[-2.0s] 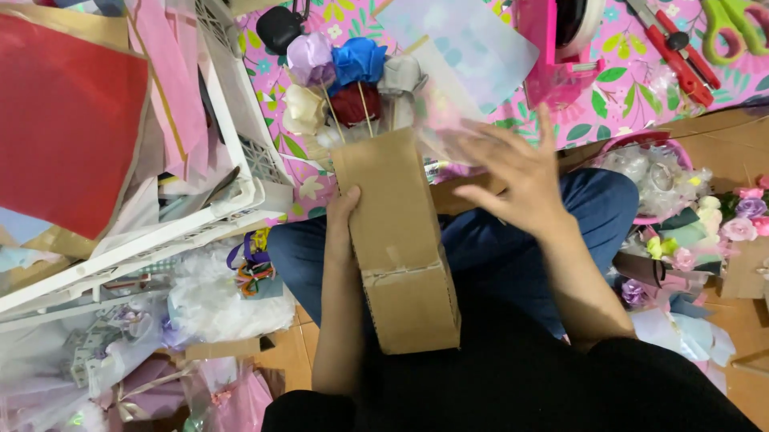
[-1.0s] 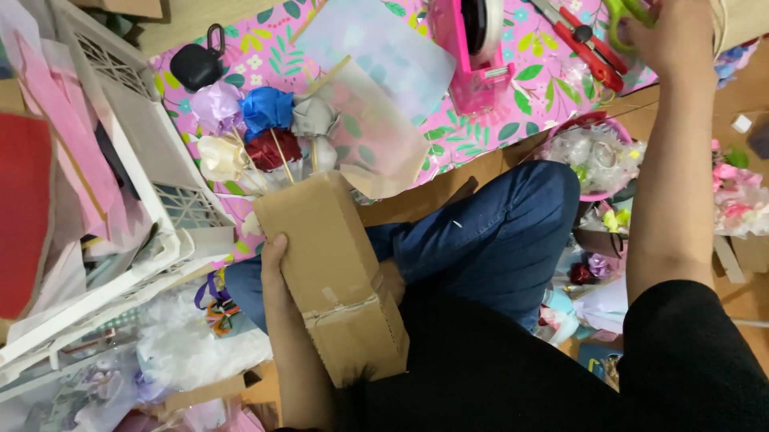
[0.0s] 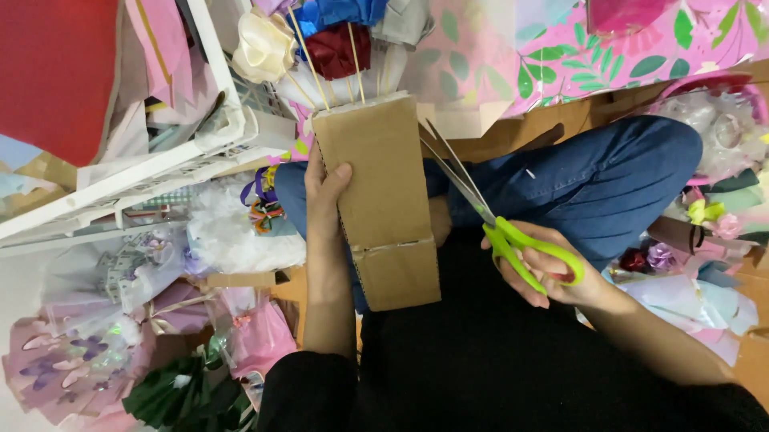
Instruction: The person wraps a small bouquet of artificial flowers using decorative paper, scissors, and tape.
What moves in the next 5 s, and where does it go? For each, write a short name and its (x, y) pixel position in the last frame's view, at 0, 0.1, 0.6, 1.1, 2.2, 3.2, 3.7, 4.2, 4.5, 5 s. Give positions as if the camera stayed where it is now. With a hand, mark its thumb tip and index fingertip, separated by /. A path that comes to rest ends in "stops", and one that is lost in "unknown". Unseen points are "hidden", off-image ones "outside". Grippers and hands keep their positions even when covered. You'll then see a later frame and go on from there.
cardboard box with satin roses: (379, 192) (378, 194) (376, 196) (377, 197) (384, 176) (286, 40) (337, 20) (346, 32) stops
green-handled scissors: (495, 226) (496, 227) (447, 185) (443, 178) (479, 230) (488, 206) (484, 248) outside outside outside
left hand: (354, 163)/(335, 120) (346, 162)/(336, 125) (347, 159)/(341, 128) (338, 183)/(335, 157) (339, 146)/(341, 120) outside outside (411, 147)/(413, 152) (429, 145)/(450, 159) (453, 146)/(464, 153)
right hand: (523, 245)/(490, 247) (522, 241)/(489, 245) (462, 203)/(439, 201) (458, 207)/(436, 194) (504, 231)/(459, 222) (540, 195)/(454, 208) (519, 239)/(444, 230) (761, 123)/outside outside outside

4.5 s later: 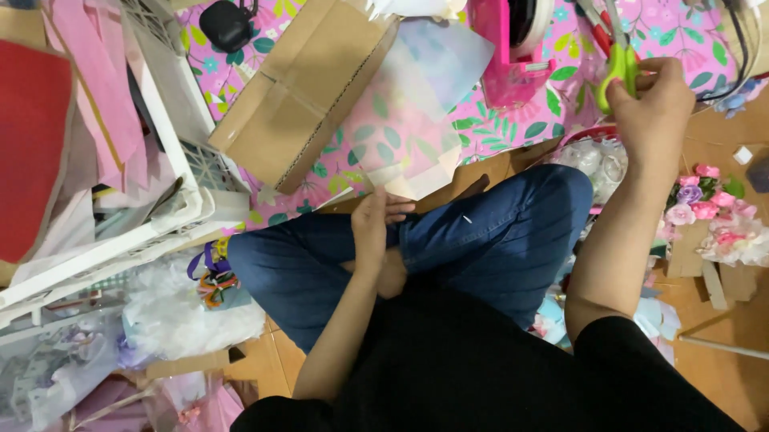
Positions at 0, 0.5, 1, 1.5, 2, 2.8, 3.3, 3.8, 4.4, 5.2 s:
green-handled scissors: (621, 50) (663, 30) (662, 63) stops
translucent pale pink wrapping sheet with gold edge: (399, 126) (392, 128) (450, 148) (412, 155) (371, 189) (427, 177) (458, 144) (437, 157) (495, 256) (518, 217)
left hand: (382, 189)/(402, 200) (403, 187)/(414, 193) (455, 229)/(446, 215) (427, 213)/(386, 175) (461, 236)/(464, 218) (423, 227)/(425, 202) (446, 223)/(441, 195) (444, 228)/(443, 207) (519, 200)/(497, 213) (455, 179)/(449, 182)
right hand: (621, 85)/(641, 68) (676, 56)/(673, 49) (493, 194)/(498, 179) (505, 198)/(510, 190) (454, 239)/(459, 242) (653, 128)/(649, 138) (570, 108)/(593, 85) (503, 180)/(503, 170) (526, 216)/(531, 214) (632, 77)/(627, 81)

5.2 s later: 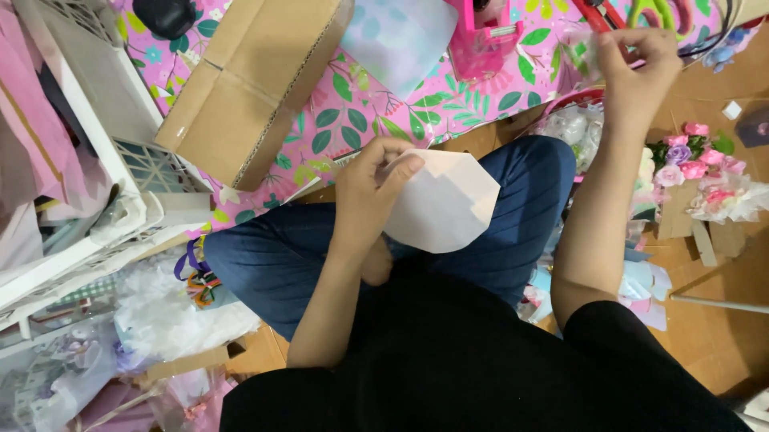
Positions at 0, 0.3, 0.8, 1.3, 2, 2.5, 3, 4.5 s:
translucent pale pink wrapping sheet with gold edge: (442, 202) (455, 218) (413, 204) (378, 156) (362, 173) (368, 159) (367, 109) (301, 106)
left hand: (416, 159)/(412, 163) (414, 179)/(411, 178) (465, 306)/(484, 299) (389, 238)/(344, 213) (367, 181)/(364, 163) (316, 142)/(315, 124) (410, 186)/(379, 148) (417, 193)/(384, 162)
right hand: (605, 36)/(601, 41) (587, 29)/(610, 9) (522, 246)/(539, 200) (440, 202)/(440, 185) (445, 227)/(467, 191) (431, 213)/(436, 197) (422, 193)/(430, 179) (412, 177)/(416, 155)

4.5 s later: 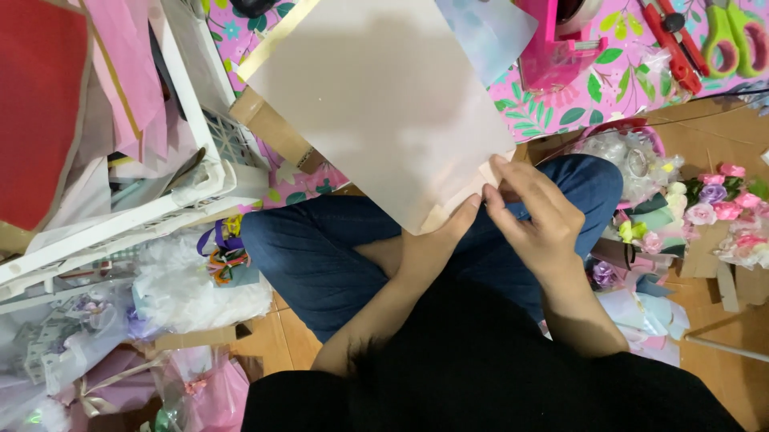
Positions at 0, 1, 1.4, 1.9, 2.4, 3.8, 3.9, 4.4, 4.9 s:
translucent pale pink wrapping sheet with gold edge: (382, 102) (393, 92) (428, 109) (425, 141) (438, 156) (421, 183) (429, 157) (515, 175) (504, 177)
left hand: (483, 201)/(450, 167) (472, 189)/(428, 161) (472, 187)/(435, 155) (475, 181)/(445, 155) (460, 176)/(438, 153) (451, 174)/(437, 158) (453, 175)/(428, 152) (509, 202)/(502, 180) (486, 196)/(479, 171)
right hand: (481, 185)/(493, 163) (476, 174)/(475, 173) (500, 166)/(502, 167) (487, 167)/(484, 167) (517, 164)/(520, 149) (612, 151)/(608, 157) (672, 130)/(661, 136) (644, 80)/(646, 76) (550, 180)/(556, 174)

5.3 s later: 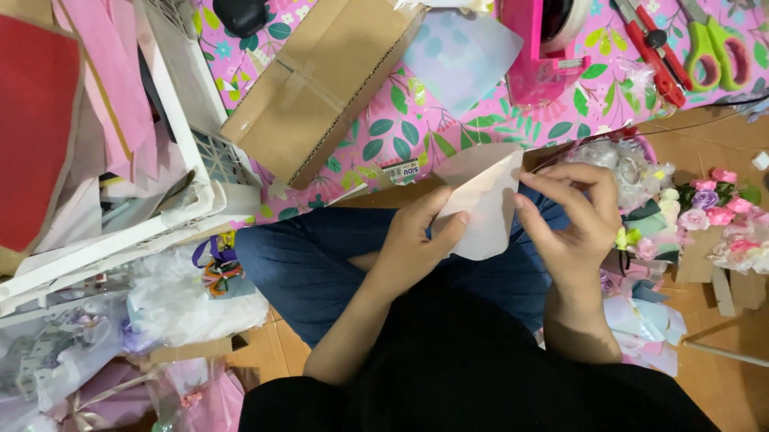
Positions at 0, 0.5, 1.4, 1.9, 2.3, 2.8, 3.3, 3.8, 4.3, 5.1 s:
translucent pale pink wrapping sheet with gold edge: (481, 202) (475, 213) (478, 247) (482, 249) (512, 253) (519, 264) (527, 266) (520, 264) (509, 186) (474, 163)
left hand: (465, 216)/(463, 207) (461, 217)/(465, 193) (457, 203)/(477, 184) (461, 221)/(476, 200) (464, 214)/(467, 211) (466, 208)/(461, 213) (476, 215)/(466, 219) (474, 219)/(472, 215) (450, 205)/(452, 200) (448, 207)/(436, 193)
right hand: (510, 187)/(519, 173) (486, 198)/(502, 173) (473, 222)/(487, 200) (480, 213)/(478, 211) (476, 218)/(481, 217) (483, 221)/(474, 218) (489, 225)/(480, 219) (491, 221)/(482, 217) (520, 183)/(534, 161) (480, 223)/(480, 220)

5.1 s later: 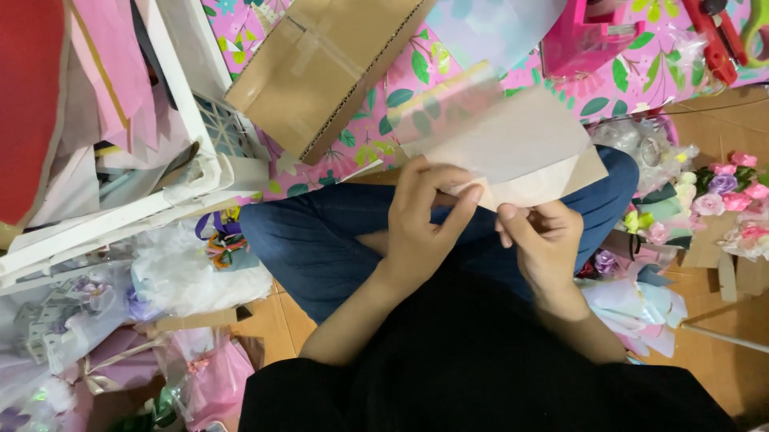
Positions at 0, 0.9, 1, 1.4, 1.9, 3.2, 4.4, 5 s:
translucent pale pink wrapping sheet with gold edge: (505, 142) (529, 173) (537, 169) (508, 189) (491, 221) (499, 158) (487, 101) (477, 111)
red utility knife: (716, 29) (716, 29) (716, 29) (716, 29) (716, 29) (716, 29) (568, 118) (530, 122)
left hand: (477, 190)/(465, 174) (488, 241)/(465, 210) (493, 246)/(468, 225) (496, 229)/(451, 123) (506, 213)/(495, 164) (465, 138)/(406, 103) (478, 105)/(487, 69) (478, 118)/(486, 75)
right hand: (504, 206)/(504, 203) (524, 223)/(531, 214) (528, 219)/(532, 208) (529, 227)/(526, 210) (552, 195)/(566, 182) (533, 105)/(556, 74) (561, 147)/(577, 111) (520, 145)/(527, 114)

